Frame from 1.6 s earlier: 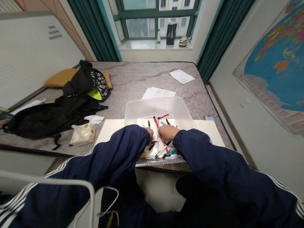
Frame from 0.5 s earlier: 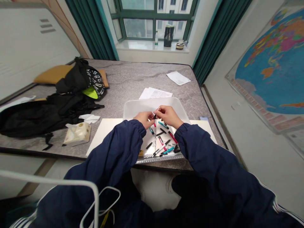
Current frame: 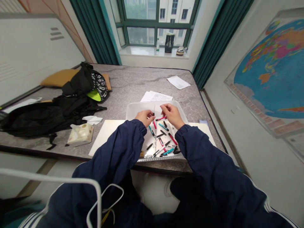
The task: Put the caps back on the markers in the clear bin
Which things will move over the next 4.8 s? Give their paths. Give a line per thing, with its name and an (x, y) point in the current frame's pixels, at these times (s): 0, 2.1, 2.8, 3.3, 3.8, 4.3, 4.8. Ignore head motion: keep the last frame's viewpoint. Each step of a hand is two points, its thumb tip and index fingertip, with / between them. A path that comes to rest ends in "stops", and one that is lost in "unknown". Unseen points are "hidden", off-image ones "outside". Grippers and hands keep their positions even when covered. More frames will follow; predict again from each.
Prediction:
right hand: (161, 107)/(160, 109) (170, 125)/(169, 122) (168, 128)/(168, 125) (159, 116)/(158, 117) unknown

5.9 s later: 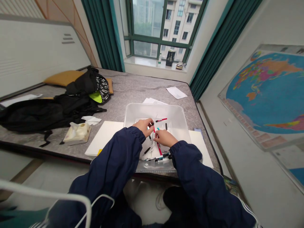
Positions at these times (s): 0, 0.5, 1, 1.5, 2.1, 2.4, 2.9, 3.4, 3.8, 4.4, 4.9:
thin white pen refill with black end: (154, 120) (153, 120) (151, 121) (151, 119) (149, 117) (148, 115) (146, 114) (147, 114) stops
left hand: (153, 127)/(153, 125) (152, 126)/(152, 124) (151, 126)/(151, 124) (150, 123)/(150, 122) (149, 121)/(149, 120) (148, 119)/(148, 118) (146, 115)/(146, 114) (146, 116)/(147, 114) stops
right hand: (155, 140)/(156, 139) (147, 154)/(146, 153) (147, 161)/(140, 161) (145, 159)/(141, 161) (145, 159)/(142, 160) (142, 148)/(141, 149) (149, 121)/(148, 119) (152, 118)/(154, 115) (151, 120)/(153, 117) (157, 116)/(155, 116) (158, 119)/(155, 114)

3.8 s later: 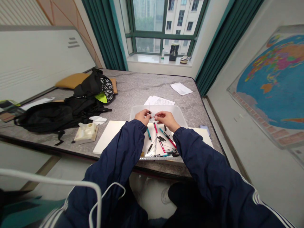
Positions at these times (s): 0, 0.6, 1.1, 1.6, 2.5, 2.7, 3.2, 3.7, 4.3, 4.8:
thin white pen refill with black end: (151, 113) (151, 113) (150, 114) (151, 112) (157, 119) (157, 118) (157, 118) (152, 114) (153, 113) (155, 115)
left hand: (150, 115)/(151, 114) (149, 115)/(151, 113) (149, 116)/(151, 114) (151, 115)/(152, 115) (156, 123)/(158, 122) (157, 125)/(160, 119) (158, 124)/(159, 120) (155, 115)/(154, 115) (156, 117)/(155, 117) (157, 121)/(155, 120)
right hand: (154, 118)/(156, 115) (160, 114)/(158, 114) (161, 117)/(158, 112) (162, 108)/(159, 109) (161, 108)/(156, 111) (162, 108)/(157, 111) (160, 109)/(156, 111) (157, 114)/(156, 114) (163, 107)/(157, 110) (168, 104)/(158, 107)

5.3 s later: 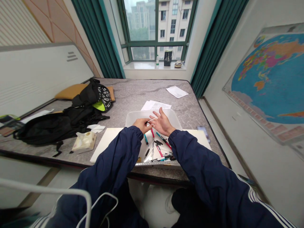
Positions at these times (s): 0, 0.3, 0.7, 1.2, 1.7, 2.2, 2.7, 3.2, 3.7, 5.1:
teal pen with black end: (160, 137) (160, 137) (160, 137) (160, 137) (160, 137) (160, 137) (160, 137) (160, 137) (160, 137) (159, 109)
right hand: (161, 108)/(152, 111) (156, 111)/(152, 112) (148, 123)/(149, 123) (150, 122)/(150, 121) (156, 123)/(156, 114) (156, 123)/(157, 114) (156, 123)/(155, 116) (155, 136)/(155, 135) (162, 136)/(161, 132) (159, 109)/(158, 110)

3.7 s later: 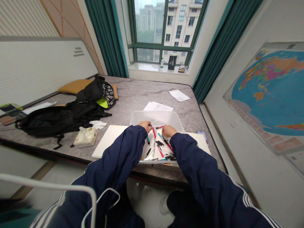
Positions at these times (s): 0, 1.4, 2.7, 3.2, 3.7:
thin white pen refill with black end: (153, 123) (153, 120) (151, 117) stops
teal pen with black end: (162, 137) (166, 111) (152, 123) (153, 125) (156, 125)
left hand: (152, 127)/(151, 128) (155, 121)/(155, 121) (154, 117)/(153, 118) (154, 119)/(152, 120) (155, 119)/(153, 120)
right hand: (163, 137)/(163, 133) (164, 111)/(163, 111) (164, 130)/(162, 128) (163, 131)/(162, 131) (159, 119)/(158, 119)

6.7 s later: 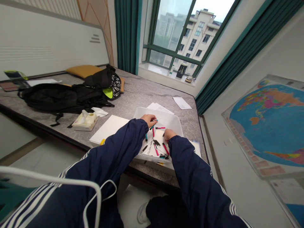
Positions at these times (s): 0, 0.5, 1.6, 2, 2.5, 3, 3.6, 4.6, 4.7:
thin white pen refill with black end: (155, 120) (155, 120) (156, 119) (155, 118) (154, 116) (152, 119) (154, 121) (151, 125) (151, 125)
teal pen with black end: (152, 126) (153, 127) (152, 126) (155, 123) (162, 118) (162, 120) (161, 124) (155, 128) (156, 127)
left hand: (157, 122)/(156, 121) (158, 122)/(157, 122) (157, 121)/(156, 121) (157, 119)/(156, 119) (154, 118)/(155, 117) (152, 119)/(153, 119) (151, 121)/(153, 121) (152, 129)/(154, 127) (152, 128)/(154, 125)

